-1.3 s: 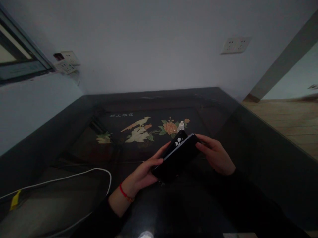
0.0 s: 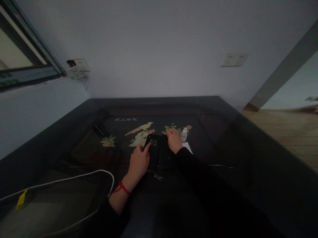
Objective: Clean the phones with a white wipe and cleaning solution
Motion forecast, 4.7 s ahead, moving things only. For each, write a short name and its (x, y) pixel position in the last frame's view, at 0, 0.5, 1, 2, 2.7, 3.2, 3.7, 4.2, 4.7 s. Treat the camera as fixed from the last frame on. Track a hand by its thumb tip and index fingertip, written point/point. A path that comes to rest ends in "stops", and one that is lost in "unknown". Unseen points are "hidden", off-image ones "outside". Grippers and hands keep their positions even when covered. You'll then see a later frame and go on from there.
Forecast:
black smartphone: (170, 152) (168, 154) (172, 161) stops
white bottle dropper cap: (185, 130) (185, 130) (185, 130) (186, 128) (202, 128) (193, 139) (189, 119) (185, 127) (187, 127)
left hand: (147, 153)/(149, 143) (150, 153)/(150, 144) (183, 141)/(179, 132) (185, 137)/(181, 135) (186, 135)/(183, 130) (186, 134)/(183, 129) stops

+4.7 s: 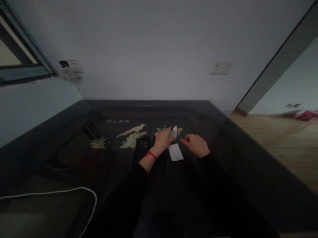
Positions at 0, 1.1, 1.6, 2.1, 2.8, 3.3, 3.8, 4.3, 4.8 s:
black phone case with round camera cutout: (142, 151) (153, 153) (168, 173) (167, 172) (171, 177) (170, 179) (170, 180) (171, 181) (166, 173)
white wipe: (175, 153) (189, 143) (172, 156) (174, 159) (183, 154) (177, 154) (174, 159) (179, 153) (185, 156)
left hand: (174, 136)/(171, 130) (145, 148)/(150, 144) (161, 161)/(163, 156) (162, 162)/(162, 156) (165, 166)/(165, 161) (164, 165)/(168, 164) (162, 163)/(167, 160) (165, 166)/(166, 160) (163, 163)/(160, 156)
right hand: (180, 139)/(186, 143) (194, 140)/(193, 136) (178, 161)/(169, 158) (181, 159)/(170, 151) (186, 157)/(179, 145) (180, 160)/(171, 151) (176, 165)/(167, 157) (181, 159)/(172, 152) (183, 161)/(178, 157)

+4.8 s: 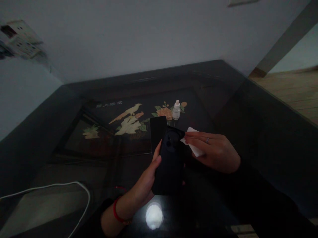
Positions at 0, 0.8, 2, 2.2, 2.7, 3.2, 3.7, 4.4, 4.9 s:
black phone case with round camera cutout: (169, 161) (171, 164) (165, 155) (174, 160) (175, 164) (177, 166) (174, 164) (171, 157) (169, 156)
white wipe: (193, 142) (191, 138) (185, 160) (190, 138) (177, 155) (179, 150) (182, 149) (169, 187) (167, 192)
left hand: (163, 154)/(160, 142) (165, 158)/(165, 140) (157, 150)/(157, 138) (165, 155)/(164, 141) (162, 155)/(165, 143) (162, 156)/(169, 144) (160, 152)/(170, 143) (158, 149)/(172, 145) (155, 149)/(170, 145)
right hand: (190, 148)/(183, 143) (194, 143)/(181, 138) (186, 162)/(173, 158) (191, 144)/(180, 133) (179, 160)/(164, 153) (182, 154)/(168, 146) (185, 158)/(170, 148) (174, 187)/(161, 181) (169, 190)/(159, 185)

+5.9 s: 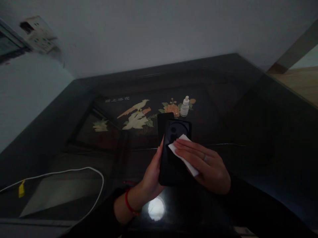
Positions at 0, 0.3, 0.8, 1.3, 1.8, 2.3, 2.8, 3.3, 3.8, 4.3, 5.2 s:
black phone case with round camera cutout: (175, 155) (174, 151) (175, 150) (173, 147) (156, 139) (156, 139) (160, 143) (169, 154) (171, 157) (172, 152) (177, 154)
white wipe: (183, 155) (177, 188) (180, 167) (191, 165) (184, 171) (183, 178) (188, 159) (190, 169) (194, 180) (197, 158) (179, 180)
left hand: (161, 145)/(171, 138) (161, 143)/(176, 140) (161, 142)/(170, 135) (166, 161)/(160, 138) (151, 151)/(143, 134) (151, 151)/(146, 133) (155, 154)/(148, 131) (160, 152)/(162, 131) (163, 151)/(163, 131) (164, 147)/(161, 129) (162, 142)/(169, 132)
right hand: (186, 163)/(175, 154) (180, 185)/(169, 178) (183, 177)/(169, 166) (190, 166)/(174, 158) (183, 171)/(169, 174) (185, 180)/(170, 176) (188, 163)/(177, 159) (190, 177)/(178, 167) (190, 179)/(180, 176) (196, 160)/(183, 157) (185, 191)/(170, 176)

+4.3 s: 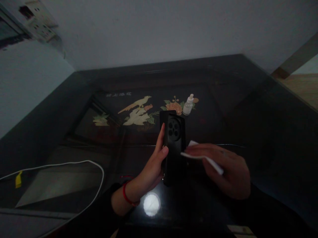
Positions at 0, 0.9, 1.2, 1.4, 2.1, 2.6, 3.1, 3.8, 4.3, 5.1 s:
black phone case with round camera cutout: (174, 149) (179, 152) (182, 156) (180, 160) (179, 153) (176, 154) (174, 149) (171, 149) (170, 148) (183, 163)
white wipe: (201, 157) (181, 178) (177, 184) (185, 161) (178, 177) (188, 153) (185, 171) (194, 151) (190, 160) (191, 149)
left hand: (167, 144)/(164, 126) (165, 139)/(172, 129) (165, 139)/(179, 133) (166, 139)/(179, 133) (163, 135)/(176, 129) (163, 136)/(174, 129) (161, 134)/(171, 126) (159, 133)/(167, 125) (158, 131)/(166, 124) (171, 146)/(179, 136)
right hand: (200, 159)/(186, 155) (187, 189)/(172, 173) (182, 190)/(169, 180) (186, 174)/(174, 161) (184, 182)/(171, 173) (187, 166)/(178, 154) (191, 183)/(176, 169) (193, 160)/(182, 150) (192, 171)/(180, 159) (192, 156)/(180, 146)

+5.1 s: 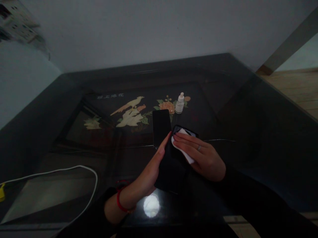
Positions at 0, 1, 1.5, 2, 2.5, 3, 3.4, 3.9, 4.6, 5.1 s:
black phone case with round camera cutout: (175, 161) (174, 156) (171, 152) (174, 156) (173, 155) (172, 153) (174, 157) (175, 159) (174, 157) (173, 156)
white wipe: (183, 146) (194, 137) (192, 143) (184, 137) (195, 137) (190, 140) (188, 138) (183, 143) (182, 146) (180, 150)
left hand: (163, 145)/(172, 134) (160, 144)/(167, 131) (158, 144)/(163, 129) (162, 147)/(167, 132) (160, 145)/(165, 131) (158, 145)/(163, 130) (162, 148)/(167, 133) (161, 148)/(167, 133) (160, 145)/(166, 132) (157, 145)/(163, 132)
right hand: (184, 152)/(172, 144) (192, 146)/(182, 135) (190, 150)/(180, 141) (186, 142)/(174, 132) (192, 145)/(183, 137) (190, 147)/(180, 139) (190, 146)/(176, 134) (185, 150)/(172, 140) (186, 153)/(171, 143) (184, 155)/(172, 146)

